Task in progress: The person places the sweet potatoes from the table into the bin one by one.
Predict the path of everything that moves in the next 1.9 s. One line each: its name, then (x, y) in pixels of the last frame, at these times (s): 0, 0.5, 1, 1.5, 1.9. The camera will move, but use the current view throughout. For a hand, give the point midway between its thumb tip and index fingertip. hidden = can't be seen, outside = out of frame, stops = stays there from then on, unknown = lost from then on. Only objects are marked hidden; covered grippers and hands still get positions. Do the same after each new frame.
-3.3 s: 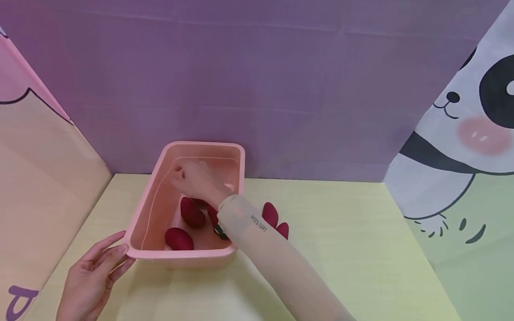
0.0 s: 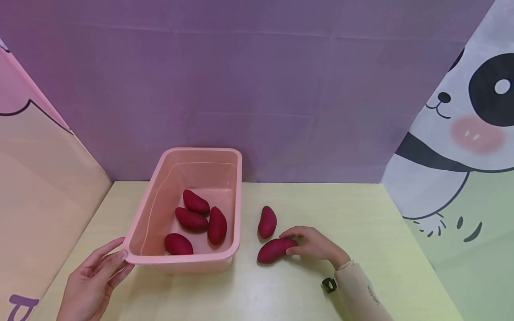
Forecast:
long dark red sweet potato: (276, 251) (276, 242) (276, 219) (263, 197) (232, 179)
right hand: (275, 242) (276, 236) (276, 217) (265, 197) (237, 178)

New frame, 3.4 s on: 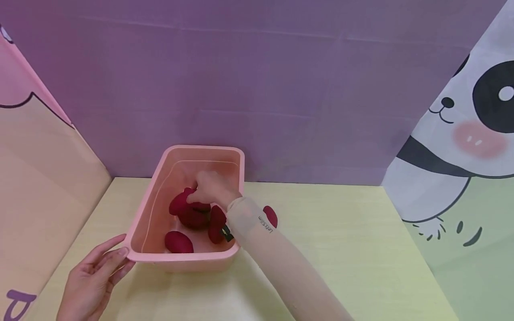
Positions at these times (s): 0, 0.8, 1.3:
long dark red sweet potato: (182, 202) (200, 237) (200, 237)
right hand: (185, 199) (187, 189) (195, 177)

